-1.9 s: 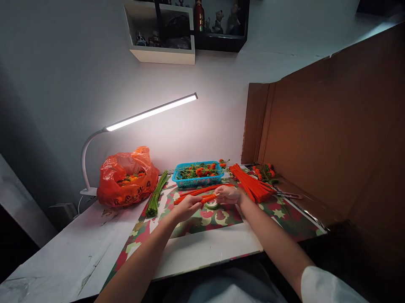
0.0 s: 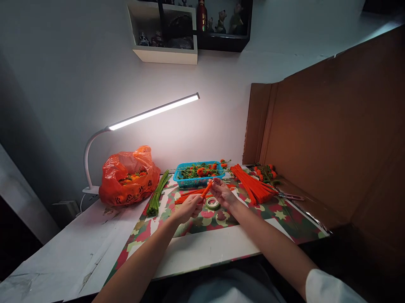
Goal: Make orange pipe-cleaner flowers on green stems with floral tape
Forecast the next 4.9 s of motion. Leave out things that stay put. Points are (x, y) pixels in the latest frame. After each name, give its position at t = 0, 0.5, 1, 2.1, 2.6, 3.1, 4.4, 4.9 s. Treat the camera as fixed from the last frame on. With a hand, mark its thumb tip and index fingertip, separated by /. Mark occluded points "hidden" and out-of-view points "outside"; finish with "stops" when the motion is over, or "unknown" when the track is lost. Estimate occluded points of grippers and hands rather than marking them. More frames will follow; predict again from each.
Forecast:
coiled orange pipe cleaner: (206, 189) (205, 193) (207, 188) (203, 193) (202, 195) (199, 191) (193, 189) (194, 189)
thin wooden stick: (206, 191) (204, 195) (205, 190) (203, 194) (202, 195) (200, 193) (194, 190) (194, 190)
left hand: (204, 199)/(202, 203) (201, 194)/(205, 199) (204, 195)/(202, 193) (201, 196)/(202, 196) (203, 197)/(203, 196) (205, 196)/(205, 195) (200, 194)/(201, 191) (200, 194)/(199, 190)
right hand: (212, 184)/(215, 179) (212, 183)/(216, 179) (217, 179)/(219, 177) (206, 196)/(204, 195) (208, 198)/(205, 194) (200, 199)/(204, 193) (201, 196)/(204, 202) (201, 195)/(205, 201)

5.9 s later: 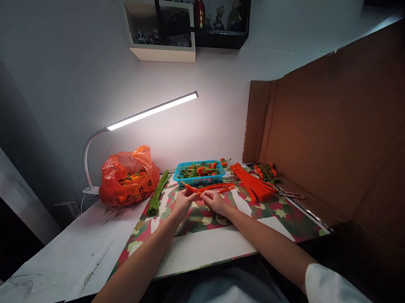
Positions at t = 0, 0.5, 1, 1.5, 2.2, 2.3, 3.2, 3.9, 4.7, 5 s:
left hand: (199, 195)/(198, 192) (198, 195)/(197, 193) (199, 195)/(198, 192) (198, 195)/(198, 192) (199, 194)/(198, 190) (198, 192)/(196, 189) (195, 188)/(192, 186) (195, 188)/(193, 187) (195, 188)/(192, 190) (190, 184)/(189, 186)
right hand: (200, 196)/(203, 202) (200, 197)/(203, 203) (200, 196)/(203, 202) (200, 197)/(203, 203) (200, 195)/(203, 202) (202, 192)/(204, 199) (204, 187)/(207, 196) (205, 189)/(208, 198) stops

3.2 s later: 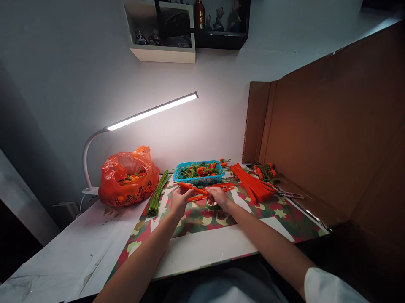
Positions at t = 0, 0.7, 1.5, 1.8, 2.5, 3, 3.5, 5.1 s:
left hand: (195, 189)/(192, 186) (195, 188)/(192, 187) (195, 188)/(192, 190) (190, 184)/(189, 186) (192, 185)/(192, 186) (193, 186)/(193, 188) (191, 185)/(191, 189) (181, 180)/(180, 184)
right hand: (203, 187)/(207, 196) (205, 189)/(208, 199) (204, 192)/(209, 202) (203, 191)/(208, 198) (213, 185)/(214, 185) (213, 186)/(213, 184) (212, 187)/(211, 185) (205, 192)/(202, 199)

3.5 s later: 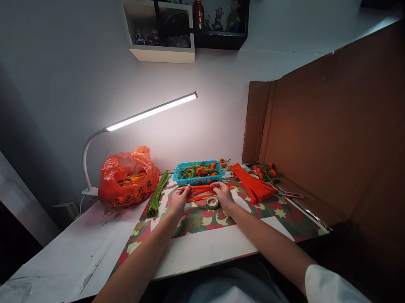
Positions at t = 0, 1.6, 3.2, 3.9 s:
coiled orange pipe cleaner: (201, 188) (192, 189) (202, 199) (197, 194)
thin wooden stick: (199, 188) (192, 189) (200, 196) (198, 195)
left hand: (191, 185)/(191, 189) (181, 180)/(180, 184) (202, 192)/(201, 197) (190, 183)/(192, 187)
right hand: (212, 187)/(211, 185) (205, 192)/(202, 199) (200, 197)/(200, 202) (201, 194)/(203, 202)

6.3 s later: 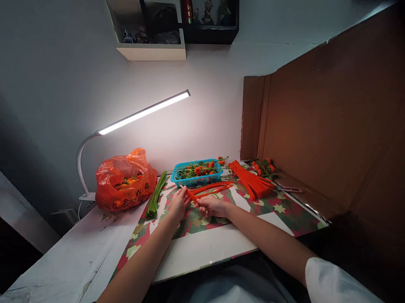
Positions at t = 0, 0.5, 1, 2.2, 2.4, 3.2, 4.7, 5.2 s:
coiled orange pipe cleaner: (193, 197) (194, 197) (195, 196) (189, 190) (188, 190) (183, 192) (165, 185) (171, 192)
thin wooden stick: (192, 196) (192, 195) (192, 192) (193, 191) (193, 191) (190, 193) (209, 188) (210, 185)
left hand: (187, 185)/(186, 190) (190, 187)/(189, 191) (196, 190)/(195, 194) (203, 196)/(203, 194) (203, 198)/(203, 194) (196, 194)/(194, 192) (180, 188)/(179, 189) (173, 193)/(170, 186)
right hand: (196, 200)/(197, 206) (196, 201)/(197, 206) (197, 195)/(200, 203) (200, 196)/(202, 200) (200, 195)/(202, 199) (199, 194)/(205, 199) (220, 187)/(220, 190) (222, 184)/(221, 187)

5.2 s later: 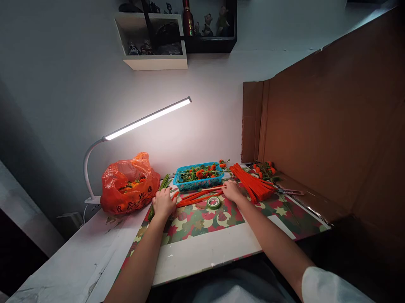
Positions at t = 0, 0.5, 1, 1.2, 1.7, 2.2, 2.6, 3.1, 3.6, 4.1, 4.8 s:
coiled orange pipe cleaner: (173, 194) (166, 204) stops
thin wooden stick: (212, 188) (213, 173) (205, 197) (206, 202) (206, 202) (206, 202) (206, 202) (206, 202) (206, 202) (206, 202) hidden
straight orange pipe cleaner: hidden hidden hidden hidden (203, 195) (203, 195) (203, 195) (201, 196) (198, 177) (207, 191) (213, 189)
bundle of green stems: (162, 187) (162, 187) (162, 187) (162, 187) (162, 187) (158, 193) (159, 193) (155, 200) stops
left hand: (175, 196)/(173, 189) (189, 202)/(190, 201) (188, 201)/(189, 201) (192, 205)/(189, 205) (188, 202)/(189, 202) (161, 202)/(157, 198) (162, 199)/(158, 196) (187, 200)/(188, 203) (183, 187)/(183, 192) (195, 194)/(196, 196) (196, 193)/(199, 194)
right hand: (224, 187)/(223, 190) (224, 177)/(222, 180) (216, 192)/(217, 194) (219, 196)/(218, 198) (224, 193)/(222, 193) (221, 193)/(220, 193) (221, 193)/(219, 193) (221, 196)/(218, 197) (216, 187)/(212, 185) (208, 192)/(203, 184) (201, 197)/(203, 205)

